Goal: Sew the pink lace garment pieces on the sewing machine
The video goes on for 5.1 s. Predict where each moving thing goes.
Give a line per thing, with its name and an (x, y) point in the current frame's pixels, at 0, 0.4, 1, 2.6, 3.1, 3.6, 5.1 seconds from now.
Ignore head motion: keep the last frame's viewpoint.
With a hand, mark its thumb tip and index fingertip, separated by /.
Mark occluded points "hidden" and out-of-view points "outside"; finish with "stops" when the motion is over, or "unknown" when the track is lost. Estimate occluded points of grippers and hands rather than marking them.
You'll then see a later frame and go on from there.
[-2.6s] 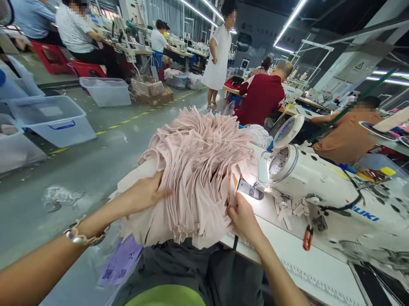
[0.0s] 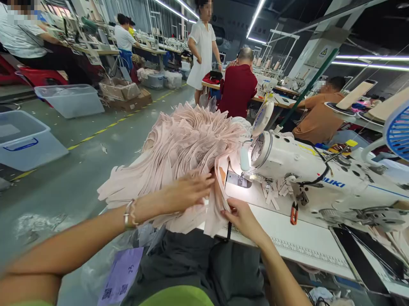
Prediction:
stack of pink lace garment pieces: (179, 162) (179, 150) stops
single pink lace garment piece: (220, 187) (221, 185) (222, 183) (223, 171) (226, 177) (223, 181) (220, 181)
left hand: (200, 194)/(201, 190) (206, 251)/(198, 253) (232, 203)/(230, 207) (234, 190)/(231, 191) (233, 192)/(233, 193) unknown

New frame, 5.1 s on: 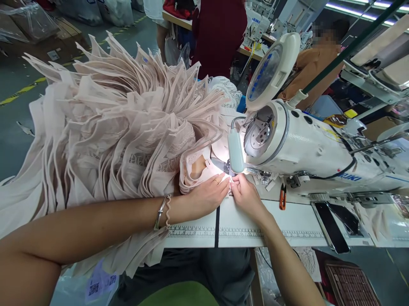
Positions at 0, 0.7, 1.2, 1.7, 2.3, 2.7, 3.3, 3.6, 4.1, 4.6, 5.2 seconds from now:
single pink lace garment piece: (201, 174) (196, 172) (198, 172) (197, 170) (197, 167) (197, 165) (200, 168) (205, 162) (199, 161) stops
left hand: (221, 191)/(230, 184) (221, 187)/(221, 190) (224, 186)/(228, 184) (223, 185)/(229, 183) (223, 181)/(226, 184) (223, 181)/(225, 183) (224, 184)/(226, 182) (206, 183)/(215, 182) (216, 180)/(220, 182) (217, 179)/(224, 182) (218, 177)/(220, 181)
right hand: (233, 183)/(230, 182) (233, 181)/(226, 174) (238, 181)/(227, 171) (239, 180)/(227, 173) (236, 179)/(227, 174) (237, 179)/(227, 172) (238, 179)/(226, 170) (240, 182)/(228, 178) stops

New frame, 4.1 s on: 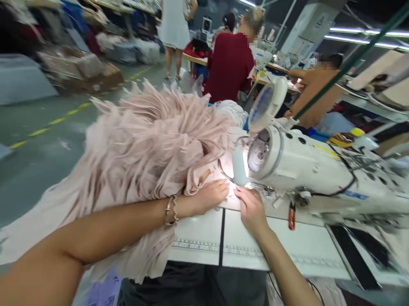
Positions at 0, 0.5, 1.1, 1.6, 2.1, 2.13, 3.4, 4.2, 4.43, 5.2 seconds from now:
left hand: (223, 194)/(227, 197) (224, 193)/(231, 197) (226, 191)/(227, 196) (226, 195)/(228, 200) (227, 197)/(224, 205) (227, 196)/(225, 204) (223, 194)/(229, 198) (229, 188)/(229, 194) (225, 189)/(224, 197) (219, 191)/(223, 195)
right hand: (245, 198)/(233, 193) (244, 198)/(232, 190) (247, 198)/(234, 190) (239, 198)/(236, 199) (243, 196)/(238, 199) (242, 196)/(237, 199) (246, 200)/(234, 201) (248, 200)/(234, 195) (247, 199)/(234, 192) (250, 198)/(238, 187)

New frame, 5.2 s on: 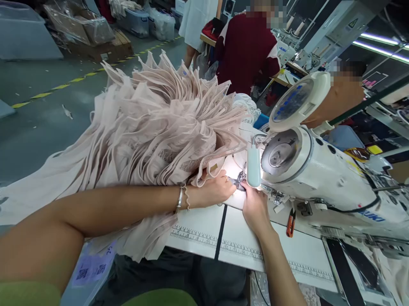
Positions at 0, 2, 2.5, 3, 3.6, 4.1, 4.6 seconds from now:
single pink lace garment piece: (216, 166) (222, 162) (222, 162) (221, 162) (226, 171) (216, 167) (218, 165)
small pink fabric tab: hidden hidden hidden hidden hidden (285, 214) (274, 214)
right hand: (251, 197)/(240, 184) (249, 197)/(239, 180) (247, 193)/(238, 181) (246, 189)/(241, 183) (250, 192)/(243, 186) (286, 217)/(282, 210) (277, 216)/(273, 214)

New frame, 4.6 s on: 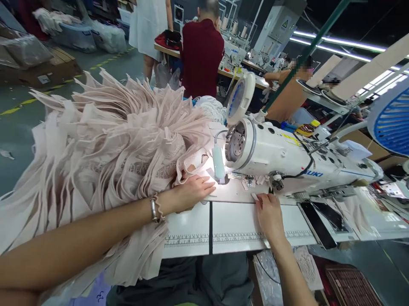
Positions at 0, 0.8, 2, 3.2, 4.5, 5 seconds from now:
single pink lace garment piece: (195, 167) (198, 177) (199, 175) (199, 171) (198, 163) (196, 160)
small pink fabric tab: (254, 196) (228, 187) hidden hidden hidden hidden
left hand: (203, 191)/(215, 189) (210, 196)/(216, 189) (213, 196)/(220, 191) (217, 192)/(221, 188) (210, 181)/(213, 187) (212, 166)/(211, 180)
right hand: (257, 197)/(253, 197) (235, 189)/(228, 189) (222, 195)/(219, 186) (229, 187)/(218, 181) stops

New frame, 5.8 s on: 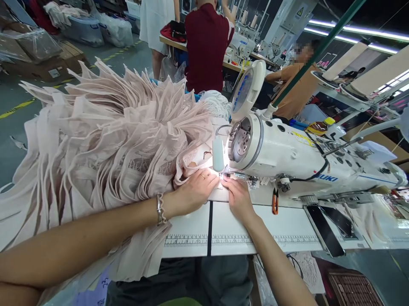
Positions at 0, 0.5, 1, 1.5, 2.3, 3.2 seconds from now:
left hand: (212, 184)/(215, 188) (202, 184)/(217, 183) (213, 187)/(212, 192) (215, 185)/(213, 191) (206, 186)/(216, 187) (213, 181)/(214, 184)
right hand: (231, 189)/(219, 182) (233, 187)/(223, 183) (223, 188)/(220, 193) (226, 187)/(221, 190) (231, 191)/(219, 191) (232, 189)/(218, 183)

